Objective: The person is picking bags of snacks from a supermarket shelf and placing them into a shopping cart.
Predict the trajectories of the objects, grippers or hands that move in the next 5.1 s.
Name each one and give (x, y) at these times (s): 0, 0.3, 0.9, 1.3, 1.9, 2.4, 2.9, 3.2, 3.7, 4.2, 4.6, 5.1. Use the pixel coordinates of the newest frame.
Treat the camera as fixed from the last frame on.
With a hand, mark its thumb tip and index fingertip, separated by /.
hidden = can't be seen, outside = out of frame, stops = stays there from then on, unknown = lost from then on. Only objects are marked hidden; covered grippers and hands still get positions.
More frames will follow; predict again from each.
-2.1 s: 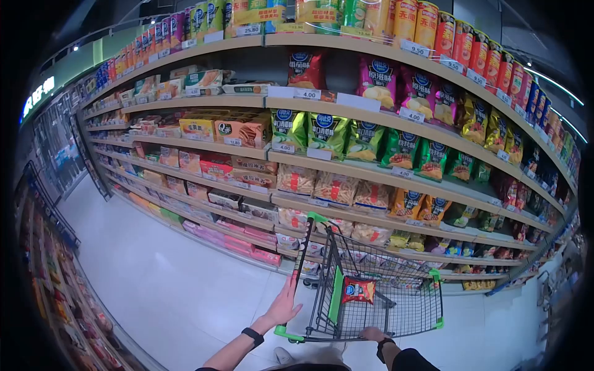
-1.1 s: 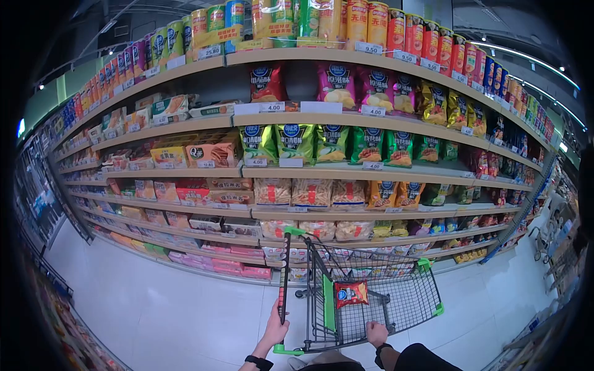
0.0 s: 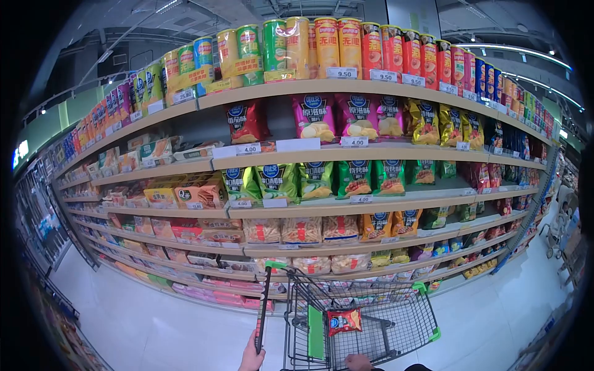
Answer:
magenta bag of potato chips: (314, 118) (314, 118) (314, 118) (314, 118) (312, 113) (303, 112) (302, 145) (319, 203) (362, 238) (351, 280) (358, 291) (356, 295)
left hand: (262, 352)/(254, 331) (261, 348)/(252, 330) (271, 249)/(272, 240) (294, 147)/(287, 141) (317, 133)/(288, 128) (303, 112)/(292, 117) (305, 163)/(301, 157) (322, 230)/(313, 213) (336, 262)/(329, 254) (345, 290)/(334, 285) (331, 287)/(334, 285) (321, 295)/(320, 294)
right hand: (347, 363)/(348, 361) (347, 355)/(348, 355) (359, 224)/(358, 214) (340, 136)/(346, 121) (323, 132)/(334, 113) (313, 113)/(324, 96) (325, 145)/(330, 133) (341, 202)/(341, 191) (370, 243)/(370, 237) (380, 258)/(379, 252) (378, 267)/(373, 269) (379, 270)/(376, 272)

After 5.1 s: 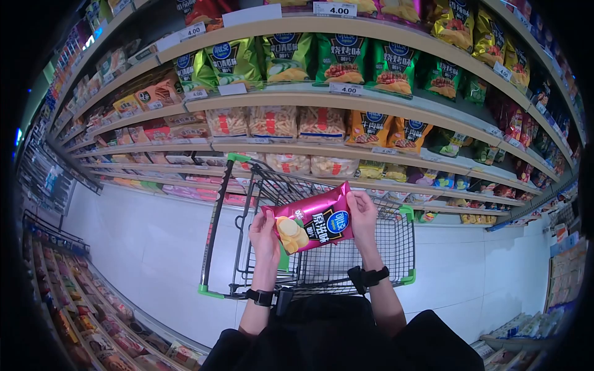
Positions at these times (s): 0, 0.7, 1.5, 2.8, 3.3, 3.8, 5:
magenta bag of potato chips: (311, 223) (323, 219) (320, 231) (314, 231) (313, 240) (310, 244) (315, 266)
left hand: (269, 213)/(268, 210) (279, 229)/(276, 223) (324, 255)/(310, 228) (273, 225)/(278, 228) (272, 221)/(280, 225) (266, 228)/(275, 235) (312, 260)/(307, 258)
right hand: (350, 194)/(347, 195) (359, 197)/(357, 201) (316, 219)/(317, 211) (354, 210)/(349, 217) (352, 216)/(350, 224) (350, 214)/(350, 223) (316, 277)/(317, 255)

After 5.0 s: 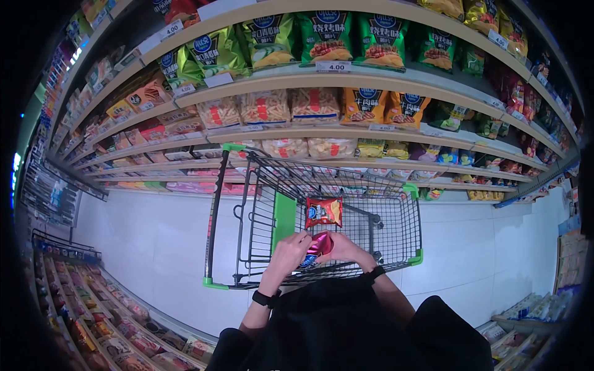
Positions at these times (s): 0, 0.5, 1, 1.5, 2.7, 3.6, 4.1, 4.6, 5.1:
magenta bag of potato chips: (316, 250) (315, 251) (314, 252) (325, 224) (327, 237) (326, 241) stops
left hand: (312, 245)/(306, 244) (313, 262)/(300, 236) (310, 258)/(300, 241) (320, 224)/(314, 222) (309, 223)/(306, 226) (309, 246)/(302, 245) (312, 252)/(306, 256) (309, 259)/(309, 262) (310, 255)/(306, 257)
right hand: (318, 262)/(318, 239) (316, 258)/(319, 237) (332, 267)/(327, 246) (347, 220)/(347, 219) (346, 227)/(346, 230) (346, 247)/(347, 247) (344, 252)/(347, 253) (344, 251)/(346, 255) (348, 250)/(350, 252)

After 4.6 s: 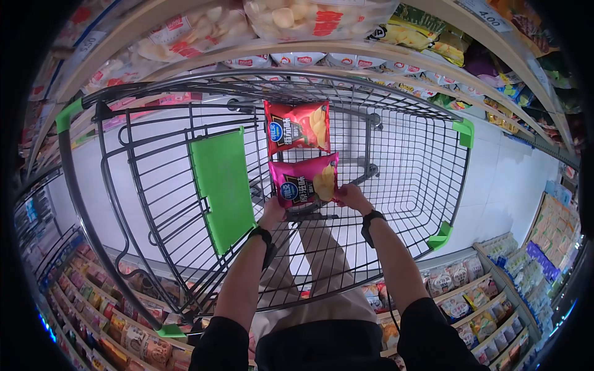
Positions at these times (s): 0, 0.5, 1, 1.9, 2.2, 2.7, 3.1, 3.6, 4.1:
left hand: (281, 203)/(282, 205) (281, 198)/(276, 200) (277, 179)/(278, 175) (291, 188)/(289, 168) (293, 193)/(295, 168) (292, 192)/(300, 171) (291, 193)/(299, 171) (300, 193)/(297, 168) (292, 185)/(294, 160)
right hand: (333, 193)/(337, 196) (340, 191)/(342, 193) (336, 166)/(335, 166) (333, 163)/(334, 153) (304, 199)/(296, 173) (311, 195)/(304, 176) (317, 198)/(311, 180) (306, 196)/(303, 172) (310, 199)/(308, 171)

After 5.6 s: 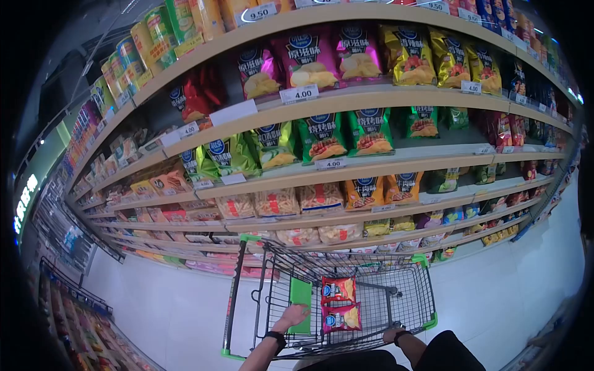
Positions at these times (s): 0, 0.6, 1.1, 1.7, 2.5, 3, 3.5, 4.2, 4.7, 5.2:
shopping cart with green trim: (339, 297) (338, 298) (335, 300) (336, 311) (355, 305) (380, 296) (384, 294) (383, 290) (378, 288) (378, 288)
left hand: (310, 312)/(306, 308) (250, 292)/(231, 277) (247, 286)/(229, 275) (266, 309)/(240, 280) (283, 311)/(257, 287) (300, 311)/(268, 291) (293, 307)/(269, 293) (299, 309)/(276, 295) (302, 310)/(275, 295) (304, 310)/(276, 293)
right hand: (386, 340)/(387, 339) (381, 341)/(383, 340) (384, 336)/(387, 337) (383, 347)/(391, 344) (401, 338)/(404, 336) (407, 345)/(411, 335) (412, 342)/(414, 334) (415, 337)/(415, 331) (416, 336)/(415, 332) (419, 332)/(416, 331)

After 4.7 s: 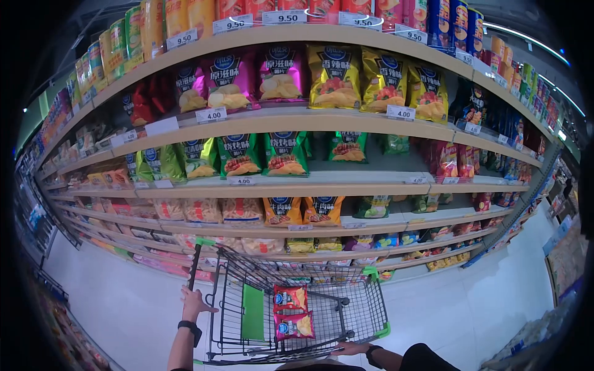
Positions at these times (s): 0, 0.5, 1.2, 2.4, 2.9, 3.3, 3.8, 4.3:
yellow bag of potato chips: (334, 78) (334, 78) (334, 78) (335, 78) (326, 80) (321, 77) stops
left hand: (216, 313)/(195, 296) (218, 313)/(196, 294) (219, 312)/(197, 294) (314, 88)/(303, 82) (331, 84)/(304, 90) (332, 79)/(301, 69) (324, 61)/(310, 65) (325, 54)/(324, 64)
right hand: (331, 355)/(334, 350) (332, 352)/(334, 350) (332, 343)/(336, 338) (350, 95)/(363, 82) (337, 88)/(354, 82) (339, 83)/(352, 74) (341, 68)/(353, 58) (345, 68)/(354, 60)

